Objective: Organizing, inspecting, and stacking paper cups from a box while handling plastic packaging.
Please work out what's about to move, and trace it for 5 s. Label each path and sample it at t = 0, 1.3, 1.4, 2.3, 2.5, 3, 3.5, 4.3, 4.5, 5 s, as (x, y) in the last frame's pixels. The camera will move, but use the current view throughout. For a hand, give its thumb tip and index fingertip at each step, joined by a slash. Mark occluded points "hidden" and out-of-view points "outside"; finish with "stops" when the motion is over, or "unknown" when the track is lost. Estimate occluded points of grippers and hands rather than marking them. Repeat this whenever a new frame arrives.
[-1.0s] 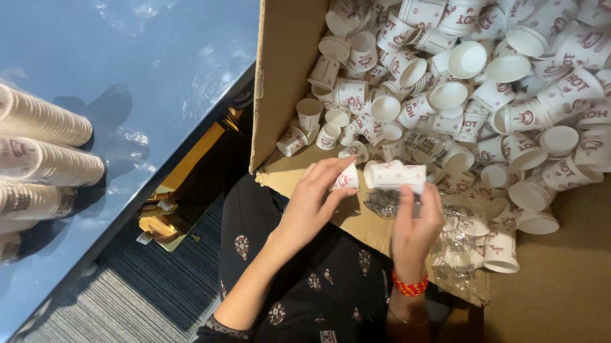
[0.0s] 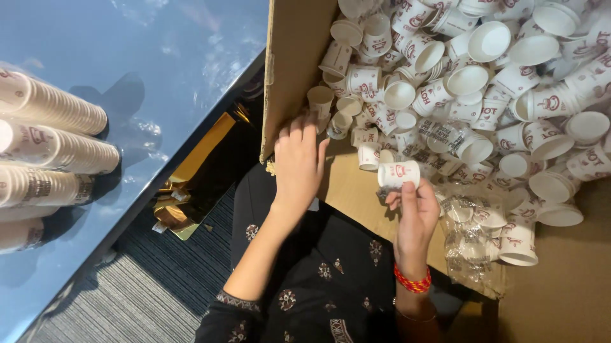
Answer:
short stack of white paper cups: (399, 174) (380, 171) (381, 171) (353, 180) (342, 179) (322, 165) (320, 166) (320, 164) (324, 164) (368, 164)
small white paper cup with red print: (320, 101) (322, 101) (323, 103) (336, 184) hidden hidden hidden hidden hidden hidden
small white paper cup with red print: (368, 156) (368, 156) (368, 156) (368, 156) (368, 156) (360, 158) (360, 158) (360, 151) (354, 158) hidden
left hand: (330, 142)/(317, 114) (326, 124)/(324, 97) (332, 124)/(328, 101) (361, 202)/(358, 161) (353, 197)/(346, 165) (338, 176)/(326, 150) (336, 179)/(324, 153) (336, 176)/(324, 152) (340, 176)/(326, 148) (334, 140)/(333, 114)
right hand: (409, 182)/(398, 184) (396, 183)/(384, 172) (397, 183)/(386, 172) (374, 189)/(361, 178) (365, 190)/(357, 185) (368, 166)/(370, 144) (352, 164)/(369, 145) (378, 157)/(376, 153) (369, 161)/(366, 162) (393, 165)/(376, 160)

